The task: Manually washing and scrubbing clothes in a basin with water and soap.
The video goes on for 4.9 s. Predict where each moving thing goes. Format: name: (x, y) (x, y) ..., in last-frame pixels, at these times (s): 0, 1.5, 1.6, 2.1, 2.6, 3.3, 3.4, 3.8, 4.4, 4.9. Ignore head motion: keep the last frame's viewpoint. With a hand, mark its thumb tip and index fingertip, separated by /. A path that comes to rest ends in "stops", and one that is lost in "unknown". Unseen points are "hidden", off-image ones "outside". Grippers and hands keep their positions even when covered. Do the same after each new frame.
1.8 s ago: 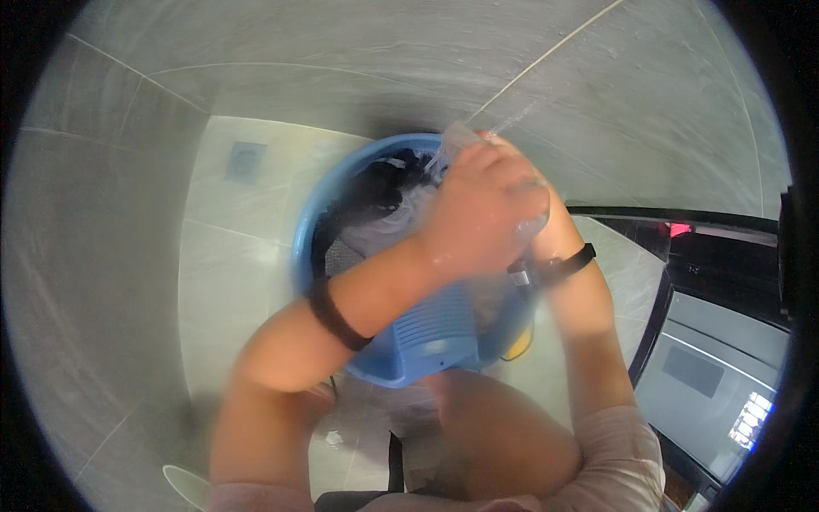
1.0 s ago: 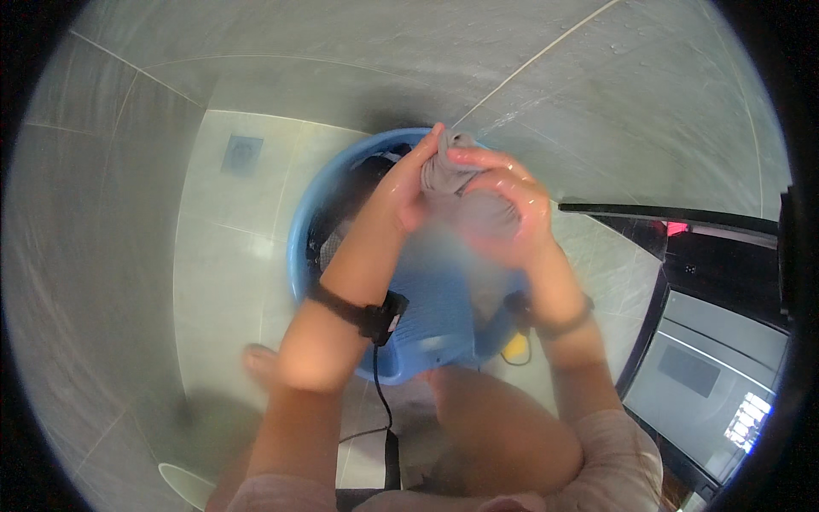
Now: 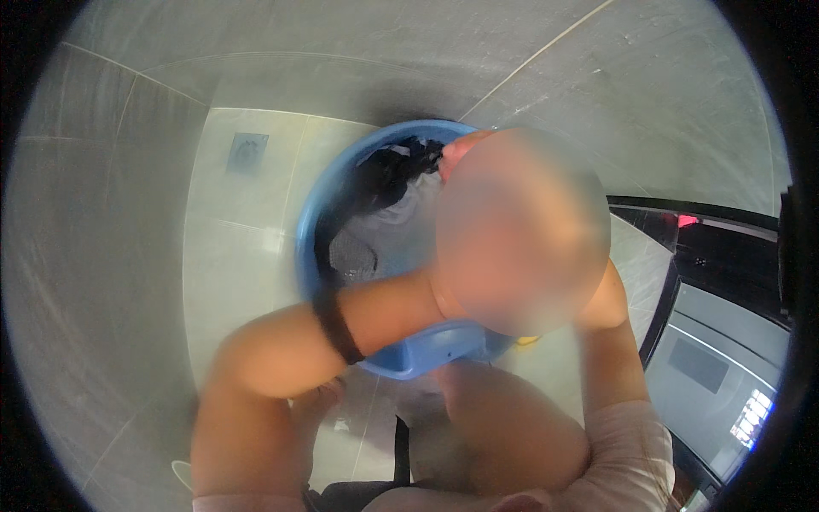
light grey garment: hidden (205, 486) (234, 489) stops
navy and grey underwear with yellow print: (384, 230) (412, 314) (432, 407) hidden outside (407, 491) (430, 487) (391, 505) (346, 427) (457, 385)
yellow soap bar: (526, 340) (526, 340) (526, 340) (526, 340) (526, 340) (526, 340) (526, 340) (526, 340) (508, 337) (452, 300)
left hand: (529, 278)/(536, 274) (180, 502)/(179, 496) outside unknown
right hand: (446, 149)/(452, 172) (471, 274)/(463, 262) (432, 313)/(427, 299) unknown

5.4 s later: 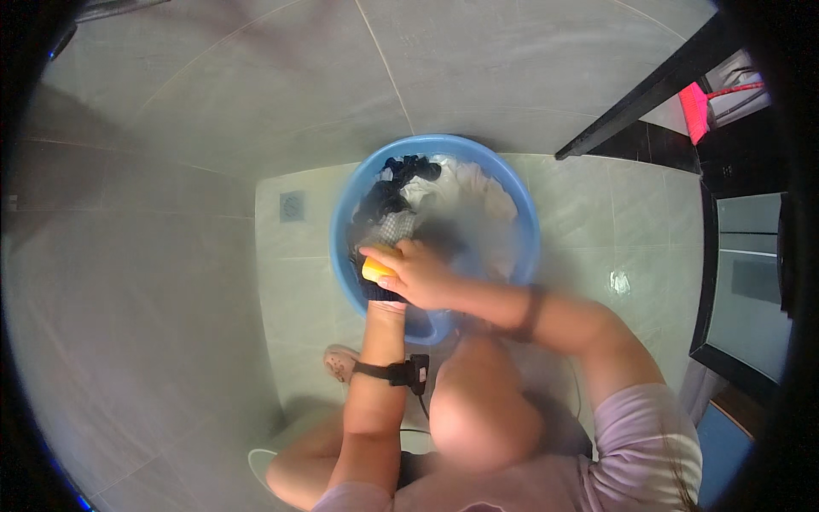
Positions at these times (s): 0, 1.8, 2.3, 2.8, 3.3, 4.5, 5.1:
navy and grey underwear with yellow print: (390, 250) (335, 379) (351, 383) (374, 389) (431, 321) (359, 363) (413, 353)
yellow soap bar: (377, 266) (607, 357) stops
left hand: (399, 254)/(411, 234) (280, 321)/(270, 300) (328, 382)/(324, 358) (406, 428)/(406, 417) (322, 290)/(390, 288) (278, 334)/(308, 314) (367, 271)/(403, 255)
right hand: (405, 260)/(393, 234) (514, 438)/(513, 422) outside (444, 357)/(417, 273) (488, 157)/(461, 167) (349, 295)/(338, 277) (344, 240)/(357, 239)

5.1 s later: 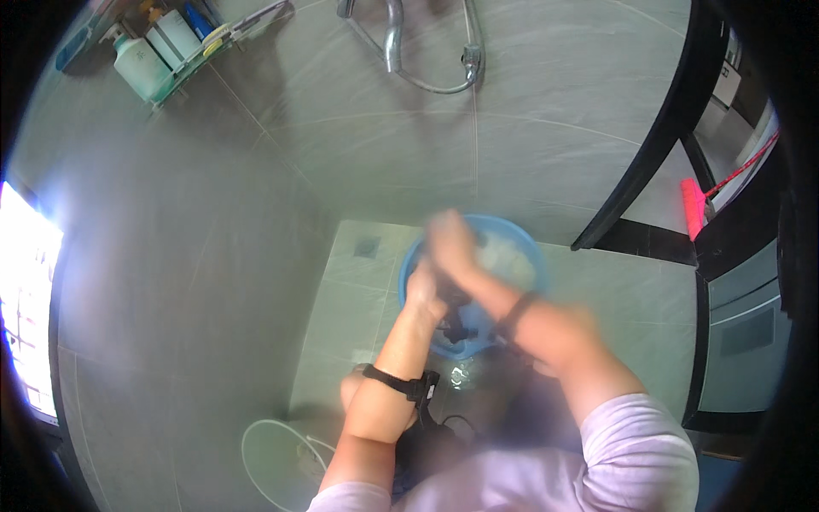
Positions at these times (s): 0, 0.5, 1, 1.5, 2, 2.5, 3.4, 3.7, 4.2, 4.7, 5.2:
navy and grey underwear with yellow print: (452, 307) (440, 323) (454, 305) (382, 257) (402, 266) (445, 262) (452, 285) (452, 301) (437, 252) (406, 282) (432, 278)
left hand: (430, 252)/(451, 248) (408, 253)/(423, 249) (453, 304)/(458, 292) (372, 254)/(373, 232) (335, 267)/(342, 262) (389, 253)/(397, 242) (429, 250)/(451, 251) (420, 251)/(440, 252) (403, 260)/(409, 255) (362, 276)/(379, 266) (365, 260)/(365, 263)
right hand: (432, 219)/(436, 223) (413, 254)/(413, 255) (403, 231)/(416, 237) (412, 305)/(402, 265) (449, 203)/(440, 209) (474, 193)/(465, 186) (430, 242)/(439, 253) (425, 235)/(435, 245) (453, 199)/(444, 207) (368, 274)/(378, 269) (426, 232)/(424, 228)

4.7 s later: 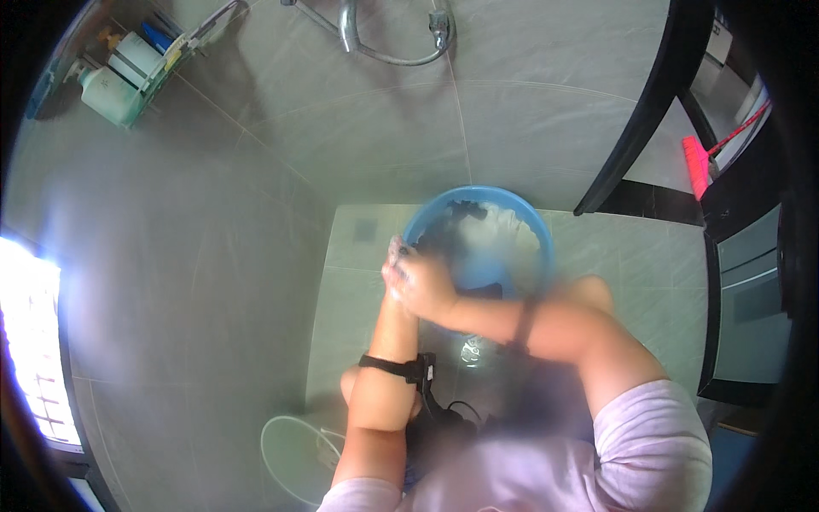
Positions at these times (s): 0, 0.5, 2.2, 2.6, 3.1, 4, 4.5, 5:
navy and grey underwear with yellow print: (442, 250) (468, 247) (429, 239) (466, 228) (435, 242) (472, 272) (471, 205) (467, 221)
left hand: (397, 243)/(415, 233) (400, 228)/(400, 230) (376, 225)/(376, 232) (440, 238)/(416, 205) (407, 228)/(422, 226) (443, 209)/(450, 219) (460, 224)/(448, 216) (419, 211)/(438, 204)
right hand: (402, 241)/(413, 237) (462, 199)/(461, 196) (472, 215)/(487, 214) (465, 171)/(458, 184) (417, 249)/(424, 247) (456, 242)/(457, 240) (466, 191)/(459, 166) (485, 173)/(486, 168)

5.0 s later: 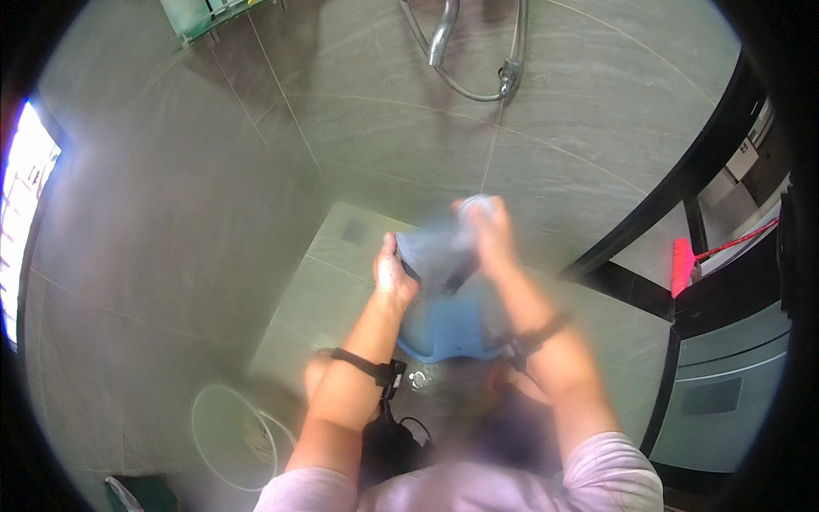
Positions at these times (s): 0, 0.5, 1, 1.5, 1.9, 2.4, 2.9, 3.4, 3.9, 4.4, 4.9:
navy and grey underwear with yellow print: (439, 250) (442, 289) (442, 294) (464, 249) (437, 300) (429, 270) (425, 266) (433, 273) (468, 237) (453, 311) (436, 291)
left hand: (394, 229)/(413, 228) (416, 253)/(435, 252) (403, 233)/(406, 243) (453, 292)/(456, 263) (421, 237)/(430, 241) (397, 238)/(418, 249) (419, 244)/(423, 227) (421, 244)/(435, 231) (407, 266)/(403, 241) (420, 238)/(439, 244) (426, 240)/(422, 231)
right hand: (470, 209)/(471, 204) (418, 247)/(421, 259) (449, 259)/(455, 262) (479, 202)/(470, 207) (427, 271)/(435, 219) (441, 243)/(437, 239) (429, 251)/(435, 244) (407, 256)/(404, 251) (524, 186)/(513, 186) (426, 234)/(435, 249) (433, 276)/(440, 274)

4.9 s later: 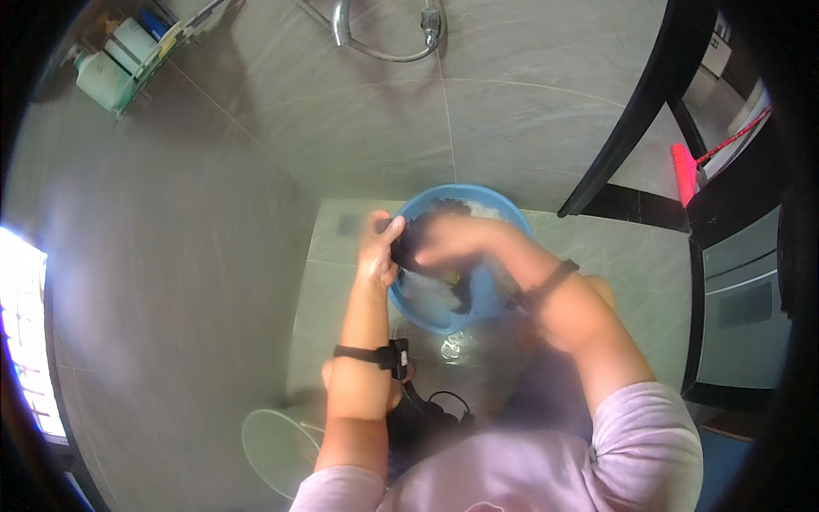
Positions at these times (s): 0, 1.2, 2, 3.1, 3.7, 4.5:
navy and grey underwear with yellow print: (429, 262) (435, 223) (388, 237) (445, 229) (383, 265) (395, 227)
left hand: (402, 215)/(397, 207) (382, 225)/(413, 219) (365, 233)/(378, 207) (369, 251)/(365, 241) (345, 235)/(348, 243) (386, 216)/(403, 215)
right hand: (421, 248)/(430, 244) (483, 150)/(483, 145) (401, 253)/(403, 242) (476, 169)/(466, 144) (414, 250)/(415, 240) (387, 221)/(405, 230)

